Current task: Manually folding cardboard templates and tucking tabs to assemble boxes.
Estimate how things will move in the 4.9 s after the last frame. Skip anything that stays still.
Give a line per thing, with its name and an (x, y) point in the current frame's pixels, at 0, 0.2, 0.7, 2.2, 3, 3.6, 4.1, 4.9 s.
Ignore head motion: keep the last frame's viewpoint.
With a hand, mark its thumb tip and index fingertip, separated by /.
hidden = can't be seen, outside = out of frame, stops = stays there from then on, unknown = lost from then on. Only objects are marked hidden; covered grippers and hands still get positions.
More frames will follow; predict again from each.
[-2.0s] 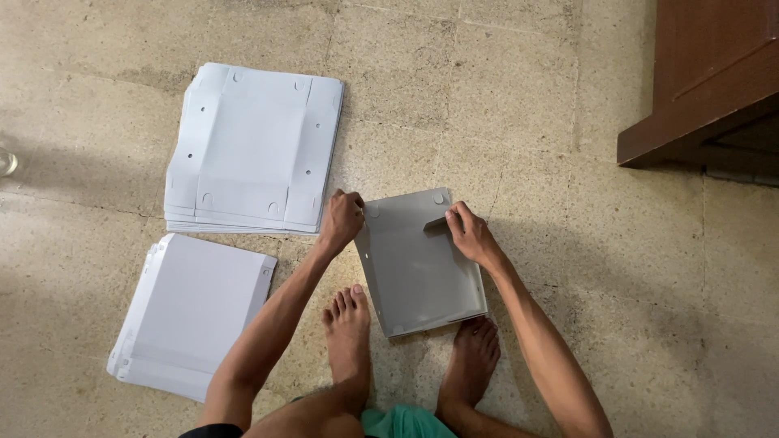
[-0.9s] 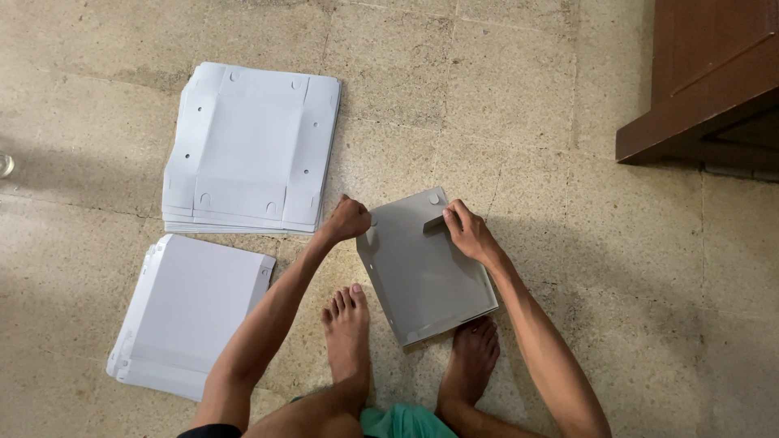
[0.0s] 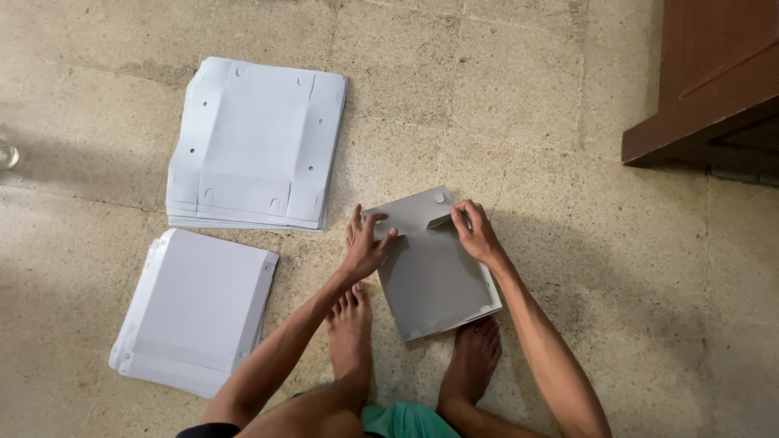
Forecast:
deep grey cardboard box: (432, 265) (433, 264) (422, 249) (405, 225) (404, 215) (398, 212) stops
left hand: (397, 226)/(388, 216) (397, 222)/(380, 208) (412, 187)/(408, 186) (462, 203)/(452, 206) (443, 260)/(440, 251) (438, 266)/(434, 267) (436, 264)/(436, 263) (439, 263)/(440, 257)
right hand: (451, 211)/(453, 214) (451, 211)/(455, 214) (469, 206)/(466, 211) (453, 254)/(460, 241) (452, 251)/(453, 237) (453, 259)/(451, 267) (444, 257)/(442, 267) (439, 260)/(439, 267)

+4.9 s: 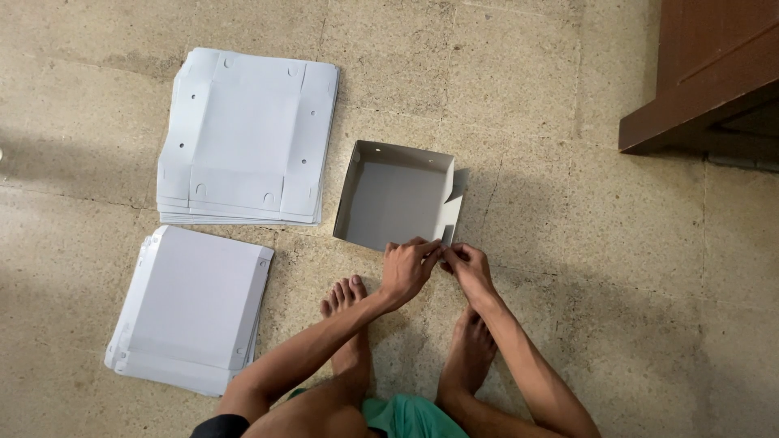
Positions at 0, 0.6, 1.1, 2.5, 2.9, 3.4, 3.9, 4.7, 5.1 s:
deep grey cardboard box: (396, 200) (397, 205) (399, 208) (402, 210) (402, 211) (400, 213) stops
left hand: (439, 251)/(440, 246) (436, 255)/(439, 245) (443, 253)/(444, 242) (445, 192)/(448, 185) (444, 192)/(450, 185) (443, 192)/(449, 186) (442, 197)/(447, 192) (445, 201)/(451, 193) (443, 204)/(449, 195)
right hand: (439, 249)/(439, 255) (441, 254)/(435, 260) (449, 247)/(446, 250) (462, 195)/(459, 192) (459, 195)/(455, 194) (456, 189)/(454, 195) (457, 194)/(456, 204) stops

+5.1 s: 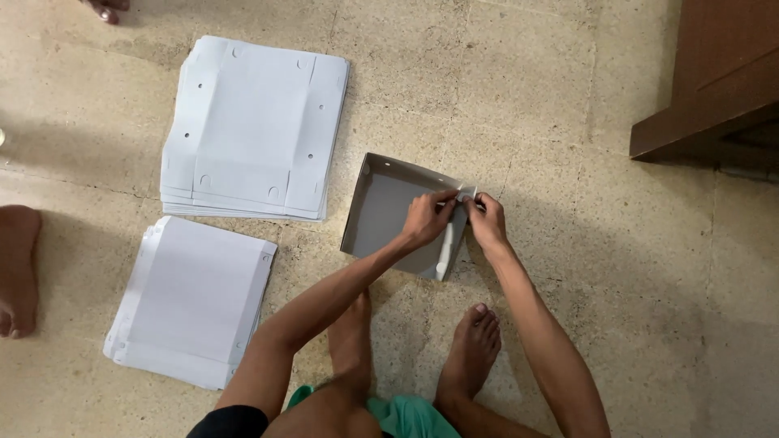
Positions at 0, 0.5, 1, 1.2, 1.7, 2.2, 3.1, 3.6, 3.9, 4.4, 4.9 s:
deep grey cardboard box: (404, 215) (404, 219) (403, 218) (410, 214) (417, 217) (422, 212) (435, 198) (429, 187) stops
left hand: (451, 204)/(456, 194) (452, 205)/(456, 195) (456, 206)/(460, 194) (463, 201)/(468, 185) (384, 167)/(373, 142) (380, 183)/(391, 161) (386, 152)/(369, 136) (416, 245)/(382, 197) (397, 230)/(382, 190) stops
right hand: (465, 197)/(467, 208) (464, 199)/(466, 211) (469, 195)/(467, 199) (469, 186)/(465, 195) (459, 184)/(468, 176) (468, 183)/(467, 165) (484, 183)/(487, 162) (468, 223)/(482, 210) (454, 241)/(469, 220) stops

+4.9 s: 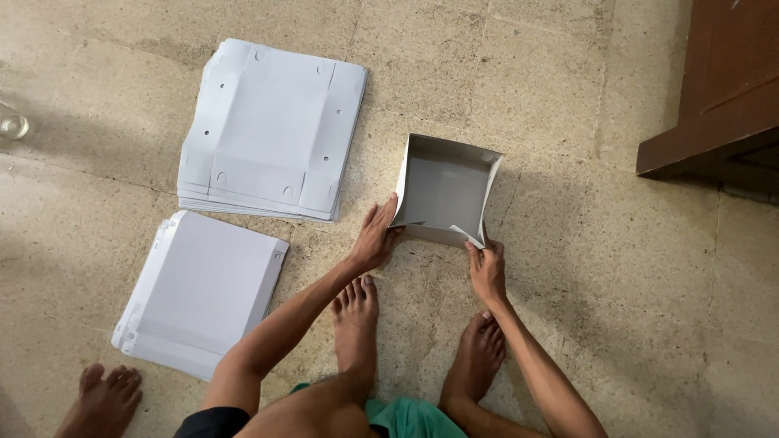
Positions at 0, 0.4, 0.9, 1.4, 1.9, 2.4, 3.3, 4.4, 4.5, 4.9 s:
deep grey cardboard box: (447, 190) (445, 176) (442, 167) (445, 166) (432, 158) (403, 137) (419, 118) stops
grey and white cardboard lid template: (201, 294) (201, 294) (201, 294) (201, 294) (201, 294) (192, 289) outside (427, 240) (438, 242) (446, 245)
left hand: (405, 229)/(398, 195) (394, 219)/(391, 191) (363, 218)/(360, 197) (297, 260)/(249, 226) (291, 260)/(260, 232) (271, 268)/(265, 241) outside (377, 183)/(385, 194) (390, 187)/(394, 199) (402, 189)/(404, 200)
right hand: (468, 245)/(478, 232) (468, 234)/(472, 229) (466, 234)/(484, 215) (482, 253)/(494, 229) (442, 212)/(467, 183) (428, 195)/(443, 159) (469, 205)/(489, 172) (488, 200)/(486, 212) (497, 204)/(495, 216) (501, 212)/(500, 230)

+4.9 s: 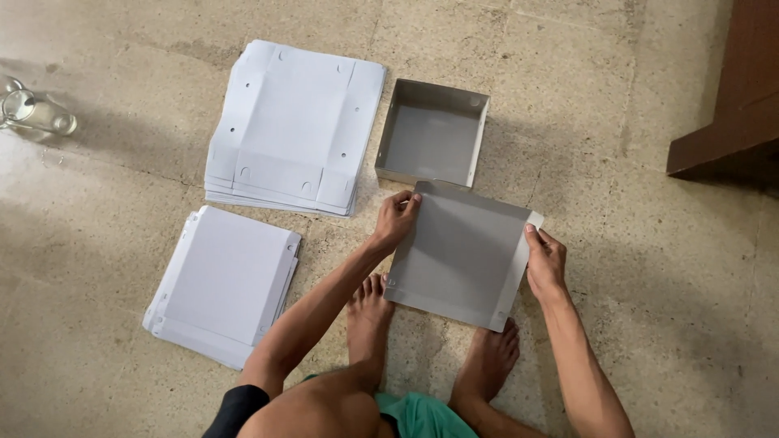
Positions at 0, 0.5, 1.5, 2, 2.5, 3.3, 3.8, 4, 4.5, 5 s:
grey and white cardboard lid template: (461, 255) (461, 264) (459, 236) stops
left hand: (421, 195)/(424, 207) (413, 181)/(390, 185) (417, 186)/(408, 173) (438, 194)/(436, 178) (438, 182)/(436, 183) (435, 201)/(437, 196) (446, 210)/(459, 197) (439, 206)/(449, 190) (430, 206)/(438, 187) (431, 207)/(435, 188)
right hand: (524, 222)/(522, 241) (516, 229)/(511, 238) (520, 210)/(529, 208) (500, 209)/(512, 195) (510, 203)/(511, 201) (496, 218)/(504, 210) (468, 216)/(479, 201) (489, 220)/(502, 206) (496, 224)/(508, 210) (495, 226)/(510, 209)

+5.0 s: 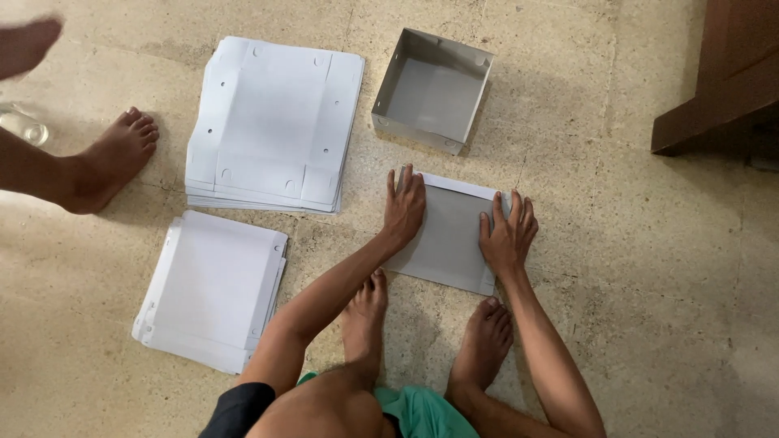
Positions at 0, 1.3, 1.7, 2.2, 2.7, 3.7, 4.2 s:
left hand: (416, 198)/(419, 178) (479, 207)/(497, 192) (475, 205)/(493, 184) (479, 205)/(493, 188) (400, 208)/(389, 180) (408, 217)/(417, 190) (409, 216)/(417, 187)
right hand: (481, 214)/(496, 196) (497, 221)/(506, 207) (476, 219)/(488, 204) (483, 220)/(487, 202) (483, 223)/(490, 200) stops

